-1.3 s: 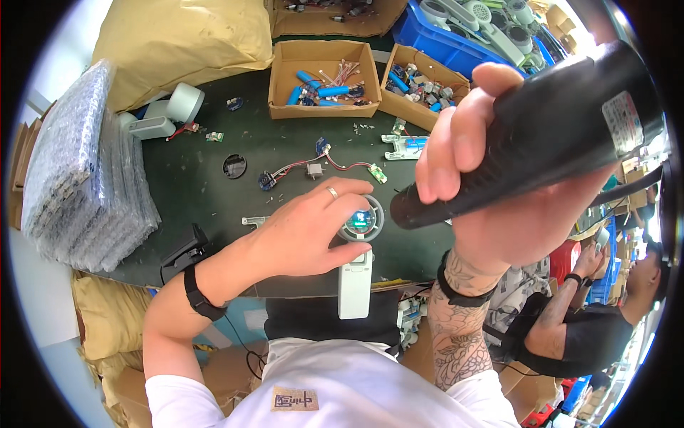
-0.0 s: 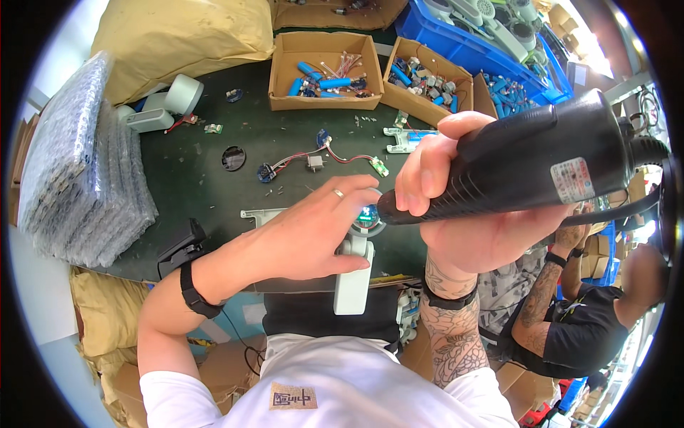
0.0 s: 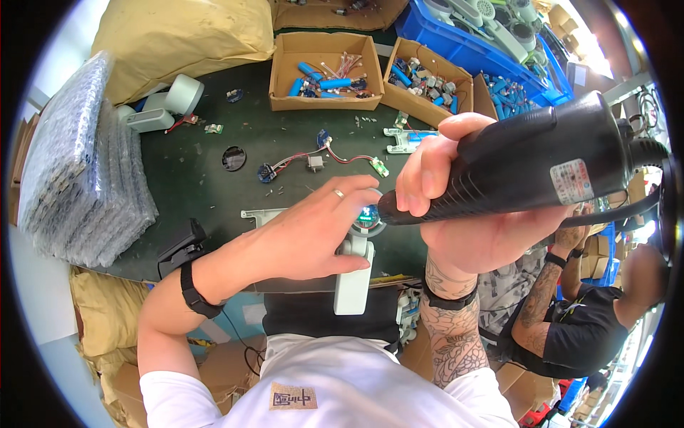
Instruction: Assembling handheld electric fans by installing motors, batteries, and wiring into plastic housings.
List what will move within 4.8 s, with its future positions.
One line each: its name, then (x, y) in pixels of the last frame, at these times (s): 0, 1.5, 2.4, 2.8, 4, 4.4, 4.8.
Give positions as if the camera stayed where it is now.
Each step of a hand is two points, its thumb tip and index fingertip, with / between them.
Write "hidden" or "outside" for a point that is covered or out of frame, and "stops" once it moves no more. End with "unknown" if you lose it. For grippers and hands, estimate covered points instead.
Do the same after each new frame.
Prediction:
black electric screwdriver: (524, 164) (420, 78) stops
small round blue circuit board: hidden (362, 210) (353, 216) (345, 212) (342, 208) (344, 206) (341, 213)
right hand: (587, 199)/(453, 100) (450, 140)/(490, 113) (355, 230)/(359, 208) (355, 231)/(354, 215) (350, 227)/(352, 220) (351, 227)/(352, 218) (355, 235)/(358, 202)

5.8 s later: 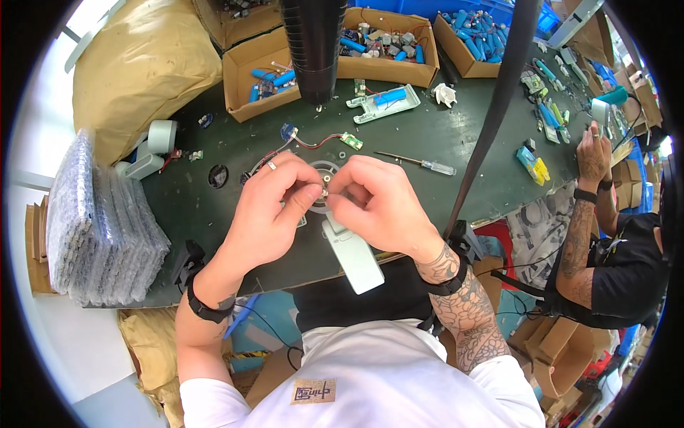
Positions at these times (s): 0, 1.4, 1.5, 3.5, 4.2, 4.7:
pale green handheld fan: (342, 235) (343, 230) (343, 231) (334, 230) (335, 230) (312, 219)
right hand: (336, 203)/(341, 195) (356, 207)/(362, 197) (353, 206)/(359, 197) (350, 217)/(354, 189) (351, 219)/(353, 188) (341, 228)/(346, 206)

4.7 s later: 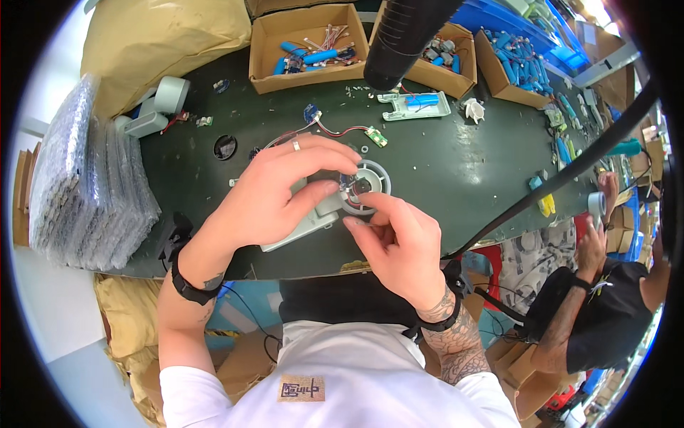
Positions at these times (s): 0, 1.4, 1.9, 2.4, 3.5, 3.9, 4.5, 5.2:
pale green handheld fan: (324, 211) (326, 214) (328, 213) (325, 213) (327, 224) (330, 226) (338, 223) (340, 220)
right hand: (351, 226)/(361, 204) (369, 224)/(382, 198) (369, 224)/(380, 201) (368, 224)/(379, 201) (360, 208)/(364, 194) (370, 205)/(371, 195) (364, 195)/(365, 186) (365, 188)/(373, 181)

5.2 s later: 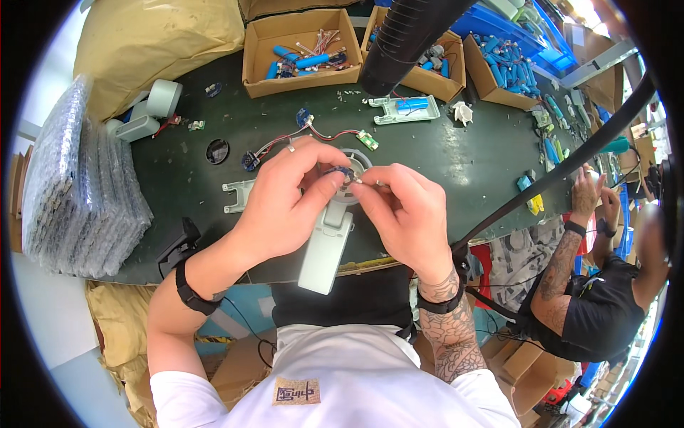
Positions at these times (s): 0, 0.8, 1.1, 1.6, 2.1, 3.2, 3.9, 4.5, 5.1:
pale green handheld fan: (333, 223) (335, 223) (336, 221) (338, 221) (338, 215) (334, 209) (333, 199) stops
small round blue circuit board: (344, 172) (342, 173) (340, 170) (343, 171) (336, 165) (332, 157) (314, 148) stops
thin metal pick: (370, 183) (368, 183) (369, 180) (368, 179) (368, 177) (350, 156) (335, 135) (333, 138) (346, 136)
left hand: (337, 179)/(341, 166) (338, 181)/(342, 168) (336, 179)/(341, 165) (338, 180)/(342, 167) (331, 171)/(333, 160) (327, 164)/(327, 155) (309, 156)/(317, 143) stops
right hand: (358, 190)/(366, 183) (361, 192)/(364, 185) (359, 190)/(362, 181) (361, 192)/(363, 185) (357, 184)/(359, 176) (355, 170)/(357, 164) (340, 156)/(343, 146) (335, 155)/(343, 152) (346, 154)/(350, 152)

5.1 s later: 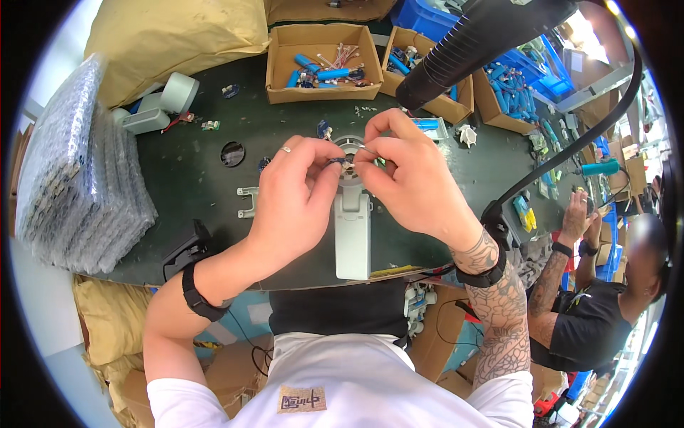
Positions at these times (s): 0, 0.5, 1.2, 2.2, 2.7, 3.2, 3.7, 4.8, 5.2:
pale green handheld fan: (352, 207) (350, 204) (352, 204) (356, 204) (357, 204) (370, 203) (364, 212) (369, 209) (371, 227)
small round blue circuit board: (339, 162) (335, 158) (336, 160) (338, 160) (340, 161) (328, 184) (316, 209) (313, 210) (309, 242)
thin metal pick: (369, 152) (360, 149) (366, 150) (369, 151) (392, 178) (414, 206) hidden hidden (397, 290)
left hand: (335, 170)/(335, 158) (330, 165)/(333, 152) (331, 165)/(334, 156) (337, 165)/(340, 155) (336, 169)/(341, 158) (350, 201)/(348, 169) (361, 210)/(363, 146) (360, 218)/(358, 151) (291, 178)/(356, 143)
right hand: (368, 169)/(372, 167) (361, 165)/(364, 164) (361, 169)/(362, 170) (359, 170)/(359, 165) (375, 191)/(393, 163) (365, 225)/(381, 175) (355, 243)/(370, 198) (366, 235)/(378, 209) (390, 256)/(393, 230)

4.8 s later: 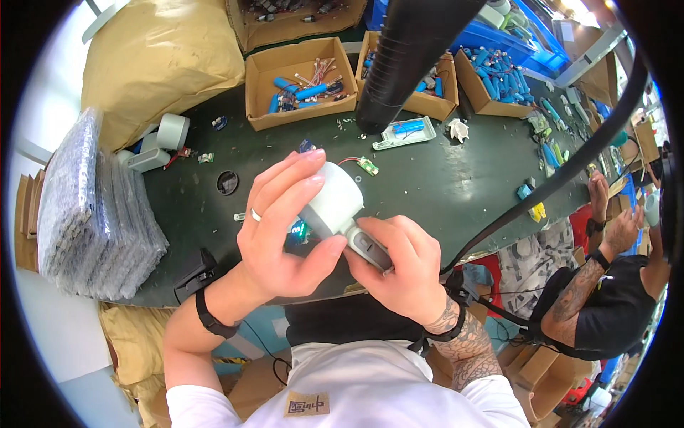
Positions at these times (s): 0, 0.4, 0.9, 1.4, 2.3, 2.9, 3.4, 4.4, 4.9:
pale green handheld fan: (347, 225) (353, 241) (346, 268) (342, 267) (346, 265) (359, 252) (358, 253) (365, 243) (357, 249)
small round blue circuit board: (298, 230) (295, 261) (292, 301) (311, 278) (316, 246) (339, 211) (340, 219) (342, 222) (334, 214)
thin metal pick: hidden (386, 301) hidden hidden (410, 266) (414, 261) (411, 266) (408, 260) (406, 257)
left hand: (338, 235)/(319, 174) (251, 211)/(326, 163) (257, 246)/(340, 204) (282, 229)/(343, 192) (285, 209)/(330, 178) (325, 207)/(323, 197) (333, 222)/(330, 214) (330, 229)/(334, 202) (319, 217)/(330, 199)
right hand: (354, 249)/(360, 222) (379, 267)/(374, 242) (362, 286)/(367, 256) (355, 293)/(355, 256) (355, 285)/(348, 261) (365, 266)/(359, 248) (363, 274)/(365, 249) (368, 267)/(379, 237) (365, 269)/(370, 241)

